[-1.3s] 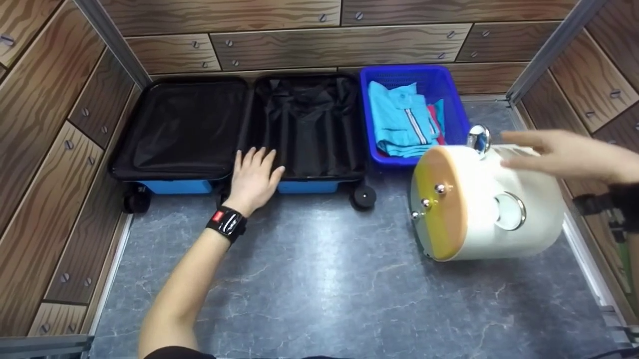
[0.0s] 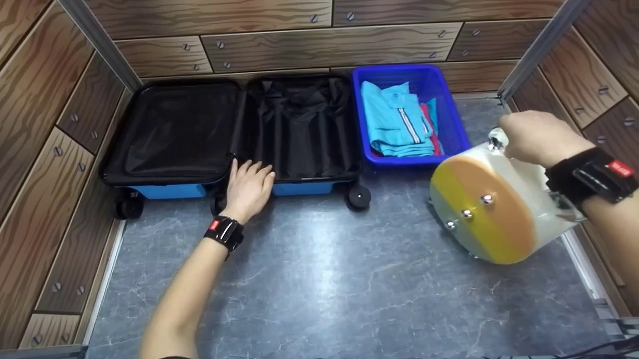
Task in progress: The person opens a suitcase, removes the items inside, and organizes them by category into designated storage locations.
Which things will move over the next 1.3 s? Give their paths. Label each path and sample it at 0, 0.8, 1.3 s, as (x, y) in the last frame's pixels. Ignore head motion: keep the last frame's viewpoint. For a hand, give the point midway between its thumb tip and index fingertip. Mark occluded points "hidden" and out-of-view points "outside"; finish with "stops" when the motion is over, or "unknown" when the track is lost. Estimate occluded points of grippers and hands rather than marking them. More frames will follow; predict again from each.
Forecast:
cream rounded cosmetic case with orange, yellow and green drawers: (502, 202) (531, 164) (527, 132)
right hand: (511, 151) (531, 128) (535, 106)

